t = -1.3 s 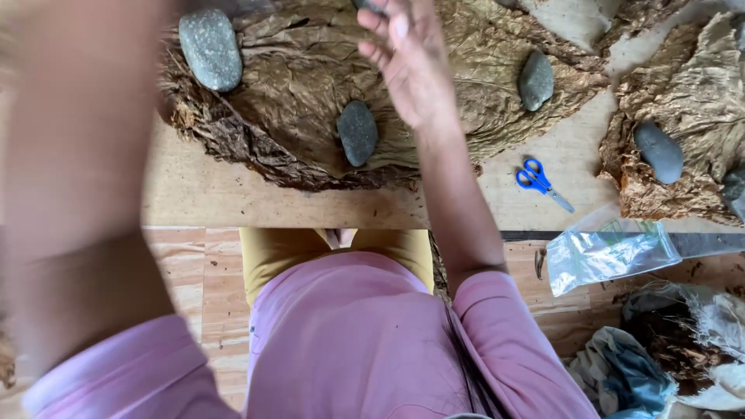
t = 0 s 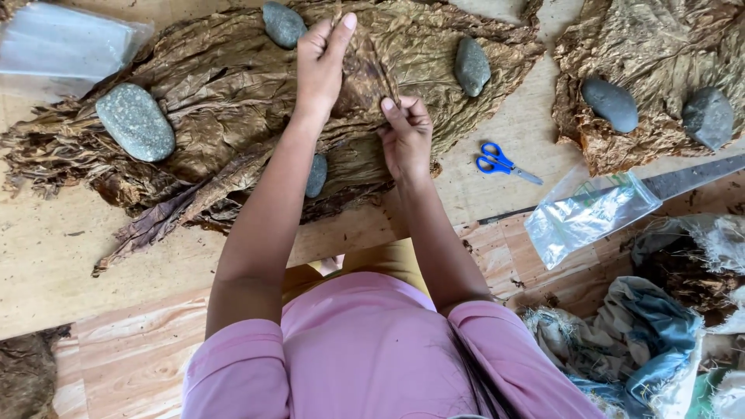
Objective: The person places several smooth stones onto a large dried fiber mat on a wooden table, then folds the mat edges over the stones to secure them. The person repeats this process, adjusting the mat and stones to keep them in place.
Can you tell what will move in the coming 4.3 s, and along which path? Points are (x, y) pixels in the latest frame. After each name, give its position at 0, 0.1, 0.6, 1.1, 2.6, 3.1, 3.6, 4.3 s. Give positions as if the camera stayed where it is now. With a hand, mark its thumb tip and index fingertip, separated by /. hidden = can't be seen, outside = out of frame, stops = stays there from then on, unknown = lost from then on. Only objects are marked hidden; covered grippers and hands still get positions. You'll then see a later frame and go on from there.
long dried brown tobacco leaf: (355, 87) (359, 89) (393, 103) (395, 123) (374, 82) (349, 86) (344, 83) (337, 79)
left hand: (350, 20)/(334, 56) (359, 24)/(367, 32) (388, 64)/(392, 74) (419, 79)/(413, 62) (341, 98)/(333, 105) unknown
right hand: (388, 104)/(396, 107) (389, 111)/(399, 109) (433, 85)/(429, 82) (436, 97)/(431, 99) (448, 61)/(433, 69) (473, 52)/(460, 61) (460, 49)/(489, 32) (410, 111)/(405, 101)

